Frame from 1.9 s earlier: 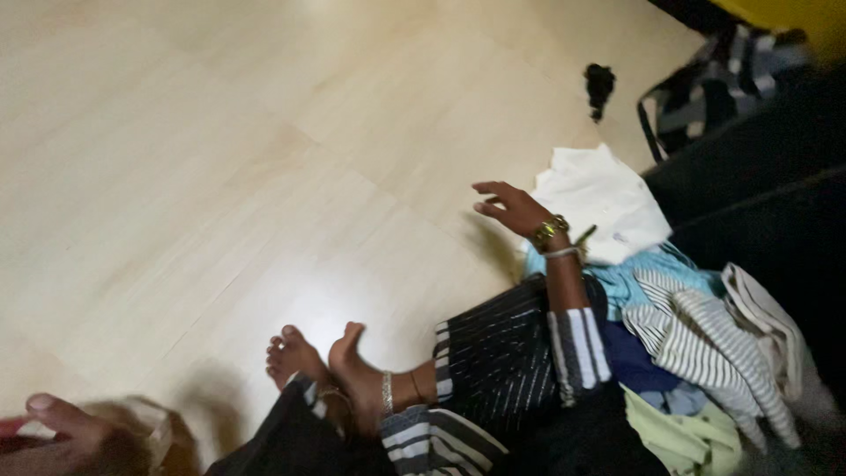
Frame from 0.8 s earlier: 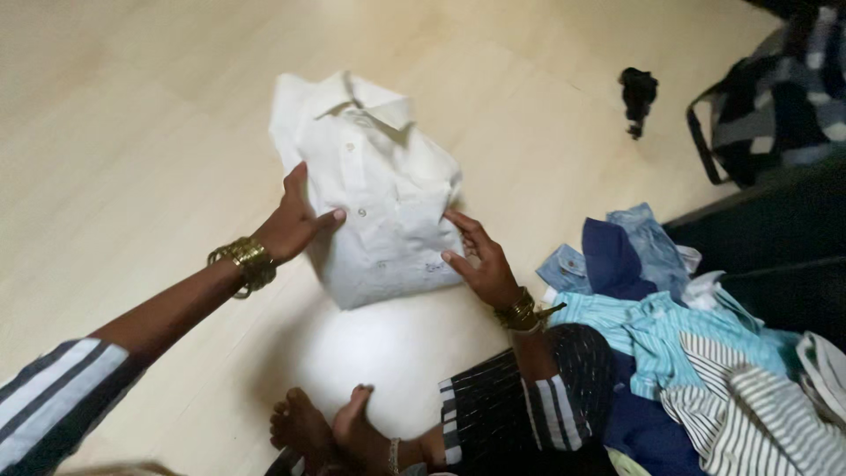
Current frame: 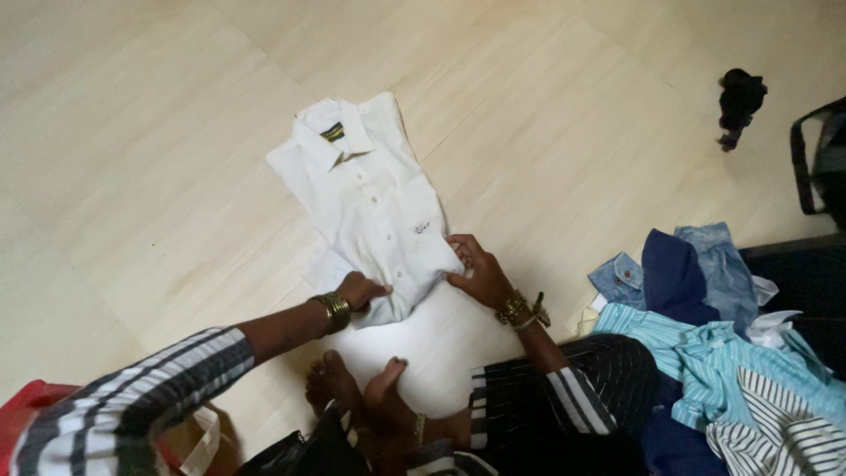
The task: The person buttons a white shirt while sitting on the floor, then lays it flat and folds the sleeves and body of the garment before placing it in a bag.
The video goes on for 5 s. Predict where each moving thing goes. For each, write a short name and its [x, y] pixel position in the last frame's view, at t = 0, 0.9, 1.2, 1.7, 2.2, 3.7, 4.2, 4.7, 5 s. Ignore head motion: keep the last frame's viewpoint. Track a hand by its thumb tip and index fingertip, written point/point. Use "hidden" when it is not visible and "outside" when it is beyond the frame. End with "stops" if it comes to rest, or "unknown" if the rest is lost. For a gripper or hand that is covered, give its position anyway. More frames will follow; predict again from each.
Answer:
white button-up shirt: [370, 209] [381, 236] [384, 240] [388, 247] [384, 252] stops
left hand: [389, 287]/[364, 294] [380, 303]/[389, 302] [398, 339]/[403, 333] [411, 318]/[408, 308] [399, 314]/[395, 309] [391, 318]/[390, 317] [392, 323]/[393, 325] stops
right hand: [444, 277]/[448, 240] [407, 272]/[414, 263] [409, 267]/[411, 262] [429, 311]/[424, 306] [409, 310]/[414, 303] [405, 317]/[408, 310] [408, 308]/[410, 308] [414, 306]/[412, 309] [500, 264]/[448, 256]

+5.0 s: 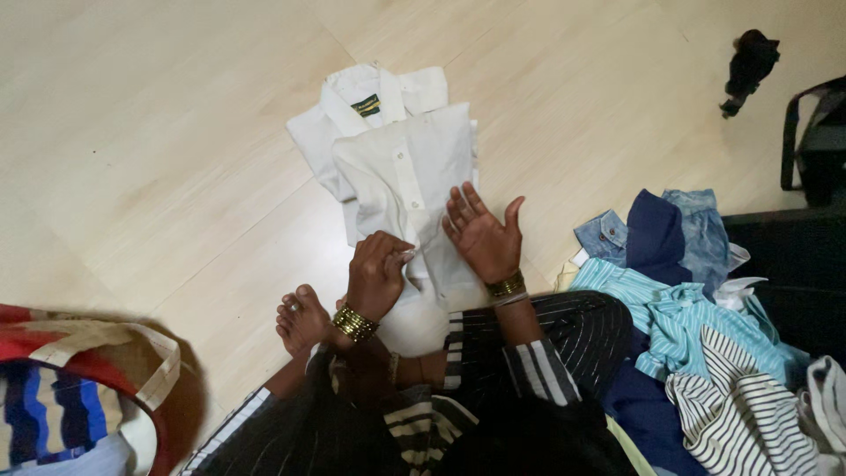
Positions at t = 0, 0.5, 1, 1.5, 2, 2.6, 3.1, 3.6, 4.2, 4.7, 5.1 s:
left hand: [404, 252]/[406, 252] [340, 220]/[406, 194] [405, 237]/[404, 212] [400, 248]/[398, 225] [423, 236]/[417, 221] [403, 241]/[406, 236] [408, 233]/[406, 234] [411, 238]/[413, 240] [422, 258]/[429, 258] [428, 252]/[414, 236] [413, 242]/[409, 242]
right hand: [519, 200]/[464, 187] [424, 237]/[424, 214] [420, 241]/[421, 233] [403, 180]/[409, 163] [434, 231]/[436, 223] [423, 236]/[437, 232] [421, 242]/[431, 225] [434, 237]/[442, 227] [486, 203]/[495, 200] [435, 233]/[437, 226] [428, 241]/[438, 230]

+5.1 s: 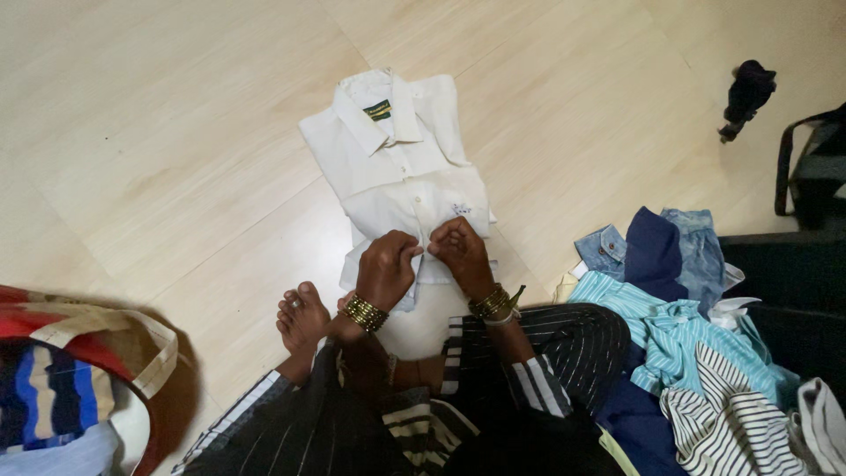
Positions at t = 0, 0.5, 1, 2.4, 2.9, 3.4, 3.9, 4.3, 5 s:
white button-up shirt: [400, 182] [403, 181] [407, 192] [402, 200] [400, 203] [398, 204] [394, 212] [393, 212] [399, 217]
left hand: [417, 246]/[412, 247] [428, 256]/[430, 256] [428, 273]/[425, 273] [409, 255]/[411, 257] [420, 259]/[410, 256] [412, 262]/[408, 256] [420, 271]/[408, 259] [405, 260]/[404, 255] [419, 268]/[416, 265]
right hand: [431, 246]/[441, 236] [431, 254]/[429, 236] [483, 215]/[495, 212] [430, 256]/[429, 252] [430, 256]/[427, 252] [425, 261]/[429, 255] [429, 260]/[425, 258] [415, 259]/[421, 256] [520, 204]/[518, 206]

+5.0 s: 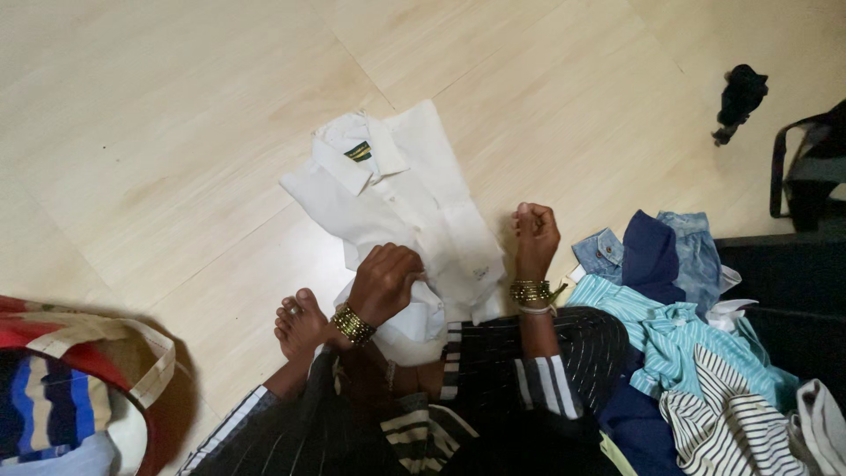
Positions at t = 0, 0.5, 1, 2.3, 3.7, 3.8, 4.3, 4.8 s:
white button-up shirt: [399, 222] [394, 222] [394, 224] [418, 238] [417, 239] [414, 236] [406, 239] [411, 243]
left hand: [419, 273]/[417, 270] [416, 294]/[422, 297] [420, 300]/[415, 296] [411, 284]/[420, 284] [415, 269]/[404, 256] [406, 267]/[398, 261] [405, 267]/[403, 264] [411, 290]/[425, 283]
right hand: [519, 208]/[517, 210] [406, 252]/[418, 236] [413, 253]/[418, 248] [504, 214]/[507, 205] [418, 260]/[421, 258] [413, 261]/[419, 260] [415, 264]/[414, 265] [432, 244]/[422, 244]

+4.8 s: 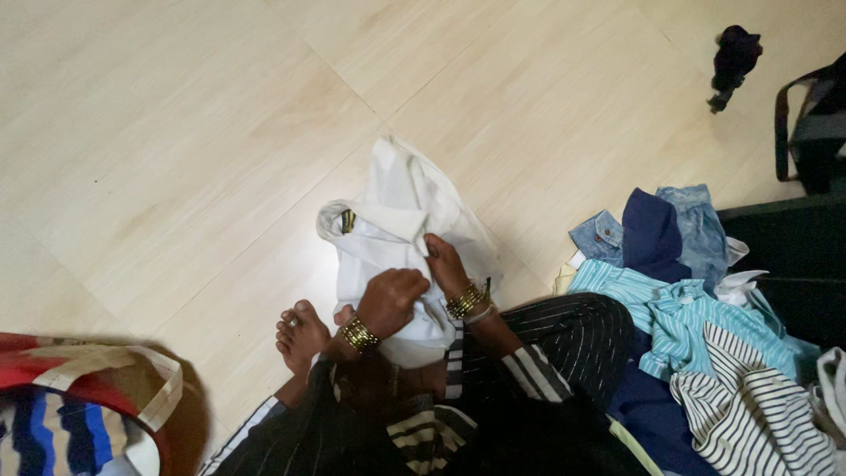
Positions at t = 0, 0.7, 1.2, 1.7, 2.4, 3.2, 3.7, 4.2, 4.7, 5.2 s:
white button-up shirt: [403, 245] [402, 240] [407, 239] [409, 242] [405, 240] [406, 243] [407, 245] [406, 245] [416, 263] [424, 170]
left hand: [405, 292]/[419, 284] [420, 293]/[412, 290] [407, 257]/[391, 242] [411, 271]/[398, 256] [400, 269]/[392, 259] [394, 266]/[391, 267] [391, 270]/[391, 271] [402, 286]/[407, 279] [392, 303]/[385, 290] [229, 36]/[239, 38]
right hand: [425, 244]/[416, 245] [414, 248]/[424, 244] [410, 255]/[418, 253] [417, 259]/[420, 258] [404, 260]/[410, 257] [399, 269]/[404, 261] [400, 278]/[403, 273] [409, 255]/[408, 265] [478, 222]/[483, 211] [578, 61]/[574, 47]

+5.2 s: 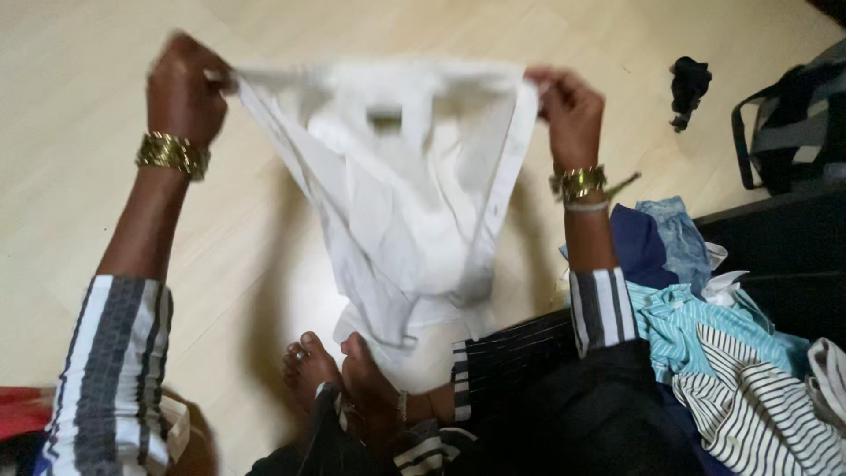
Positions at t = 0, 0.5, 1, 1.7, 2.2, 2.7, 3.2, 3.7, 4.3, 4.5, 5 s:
white button-up shirt: [403, 198] [387, 153] [381, 153] [363, 192] [373, 201] [393, 196] [382, 194] [384, 190] stops
left hand: [217, 86]/[227, 88] [322, 202]/[284, 169] [338, 270]/[329, 250] [149, 239]/[151, 229] [172, 252]/[172, 248] [384, 312]/[380, 290] [407, 255]/[407, 252] [398, 266]/[393, 263] [408, 260]/[399, 250] [406, 260]/[400, 254] [400, 265]/[399, 266]
right hand: [532, 97]/[527, 86] [469, 203]/[488, 172] [412, 246]/[424, 236] [527, 238]/[529, 237] [539, 248]/[558, 236] [514, 234]/[518, 232] [453, 260]/[455, 252] [440, 267]/[446, 259] [428, 259]/[439, 249] [427, 257]/[439, 247] [409, 267]/[421, 254]

